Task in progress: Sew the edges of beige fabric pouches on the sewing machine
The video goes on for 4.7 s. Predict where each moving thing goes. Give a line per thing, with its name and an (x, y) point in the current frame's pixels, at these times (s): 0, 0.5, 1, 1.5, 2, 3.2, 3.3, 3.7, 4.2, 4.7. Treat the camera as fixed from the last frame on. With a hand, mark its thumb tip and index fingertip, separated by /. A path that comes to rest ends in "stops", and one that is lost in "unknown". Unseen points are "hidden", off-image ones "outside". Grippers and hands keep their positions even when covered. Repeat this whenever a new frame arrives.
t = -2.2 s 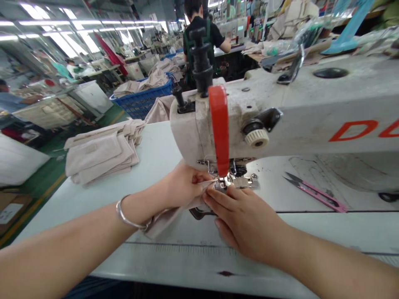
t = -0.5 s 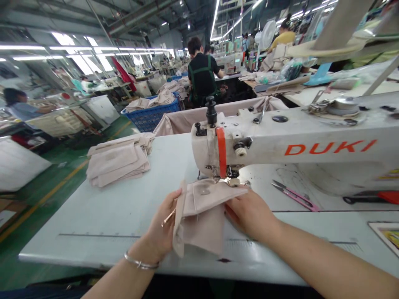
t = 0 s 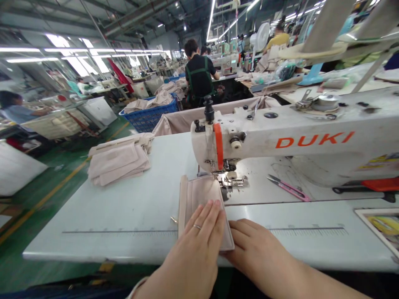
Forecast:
beige zippered fabric pouch: (203, 208) (202, 212) (201, 203) (201, 205) (202, 202) (201, 205) (202, 203) (201, 198) stops
left hand: (208, 253)/(227, 216) (206, 250)/(224, 227) (198, 217)/(209, 203) (211, 240)/(222, 237) (212, 236)/(222, 234) (206, 240)/(221, 222) (207, 239)/(221, 220) (211, 235)/(222, 227) (215, 230)/(224, 229) (214, 231)/(224, 230)
right hand: (225, 250)/(226, 254) (232, 257)/(224, 258) (231, 247)/(219, 241) (234, 250)/(222, 244) (234, 255)/(222, 243) (230, 245)/(223, 244) (230, 242)/(221, 242) (233, 244)/(220, 234) (235, 246)/(221, 234) (239, 245)/(221, 234)

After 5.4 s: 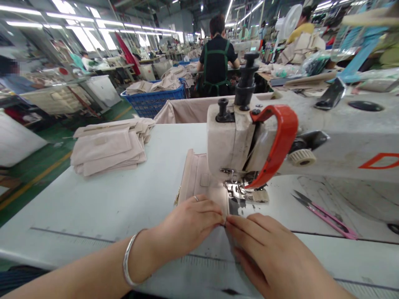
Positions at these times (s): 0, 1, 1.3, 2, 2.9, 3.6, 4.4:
beige zippered fabric pouch: (198, 184) (198, 160) (197, 161) (188, 213) (191, 212) (186, 187) (188, 187)
left hand: (219, 221)/(229, 224) (219, 188)/(225, 187) (217, 185)/(222, 186) (224, 259)/(230, 217) (224, 254)/(233, 222) (218, 217)/(229, 199) (224, 207)/(229, 202)
right hand: (239, 245)/(225, 231) (235, 216)/(225, 203) (234, 215)/(225, 205) (244, 223)/(229, 218) (246, 222)/(229, 216) (245, 212)/(228, 202) (238, 209)/(229, 205)

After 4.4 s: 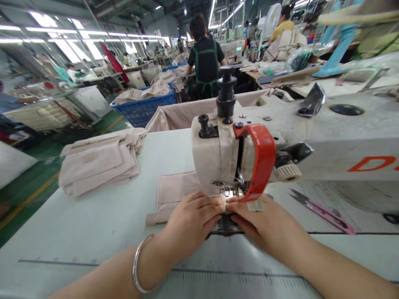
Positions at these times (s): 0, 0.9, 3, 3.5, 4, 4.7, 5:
beige zippered fabric pouch: (184, 198) (184, 187) hidden hidden hidden hidden hidden
beige zippered fabric pouch: (93, 161) (93, 161) (93, 161) (92, 166) (63, 206) (125, 281) hidden
left hand: (223, 215)/(227, 209) (221, 199)/(225, 198) (64, 265)/(61, 242) (107, 173)/(103, 164) (115, 226)/(115, 220) (157, 257)/(160, 257) outside/(160, 281)
right hand: (237, 215)/(228, 212) (235, 205)/(227, 202) unknown

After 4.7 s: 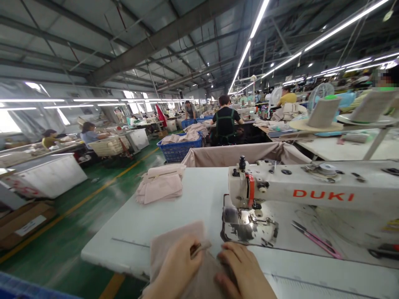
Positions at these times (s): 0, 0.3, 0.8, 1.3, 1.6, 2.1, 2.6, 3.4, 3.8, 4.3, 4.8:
beige zippered fabric pouch: (181, 257) (216, 284) (229, 288) (197, 269) (210, 220) (216, 222) (217, 222) (216, 221) (217, 216) stops
left hand: (197, 250)/(198, 253) (213, 244)/(214, 237) (218, 252)/(214, 249) (221, 232)/(217, 235) (233, 207)/(233, 205) (234, 225)/(242, 219) (236, 228)/(244, 220) (236, 227)/(243, 221) (235, 238)/(245, 230) (232, 233)/(244, 228) (240, 237)/(250, 232)
right hand: (225, 273)/(222, 263) (237, 259)/(233, 263) (245, 263)/(250, 275) (229, 271)/(224, 273) (242, 233)/(235, 229) (247, 242)/(237, 233) (248, 245)/(239, 234) (246, 244)/(237, 234) (269, 234)/(258, 229) (257, 242)/(251, 241) (257, 256)/(247, 254)

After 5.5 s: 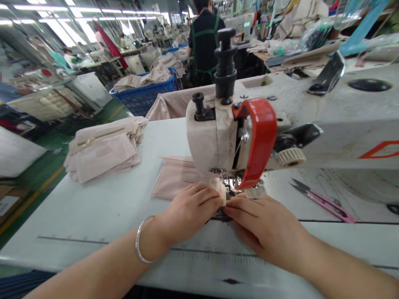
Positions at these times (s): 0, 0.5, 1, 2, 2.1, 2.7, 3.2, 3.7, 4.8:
beige zippered fabric pouch: (185, 180) (184, 180) (184, 171) (200, 244) (200, 243) (196, 224) (197, 229) (199, 222) (198, 222)
left hand: (218, 207)/(225, 203) (218, 209)/(225, 206) (218, 193)/(226, 192) unknown
right hand: (238, 221)/(222, 212) (243, 219)/(225, 210) (237, 213)/(224, 199) (238, 213)/(222, 199) (238, 213)/(222, 200) (231, 213)/(226, 211) (223, 257)/(227, 248) (237, 294)/(228, 289) outside/(228, 293)

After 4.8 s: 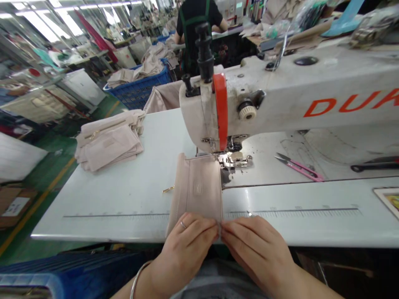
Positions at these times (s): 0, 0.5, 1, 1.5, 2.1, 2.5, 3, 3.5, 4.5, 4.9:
beige zippered fabric pouch: (198, 193) (198, 190) (197, 173) (194, 158) (191, 142) (188, 142) (188, 191) (189, 186) (185, 161) (186, 160)
left hand: (212, 240)/(222, 234) (218, 202)/(226, 184) (214, 207)/(222, 205) (213, 182)/(221, 180) (211, 162)/(217, 163) (209, 163)/(211, 162) (224, 214)/(228, 192) (213, 203)/(226, 187) (213, 177)/(217, 170) (214, 178)/(218, 174)
right hand: (232, 243)/(222, 237) (229, 235)/(221, 237) (229, 211)/(219, 206) (228, 189)/(220, 183) (228, 178)/(221, 169) (229, 179)/(221, 171) (233, 185)/(222, 184) (235, 185)/(223, 184) (236, 173)/(227, 168) (230, 173)/(234, 177)

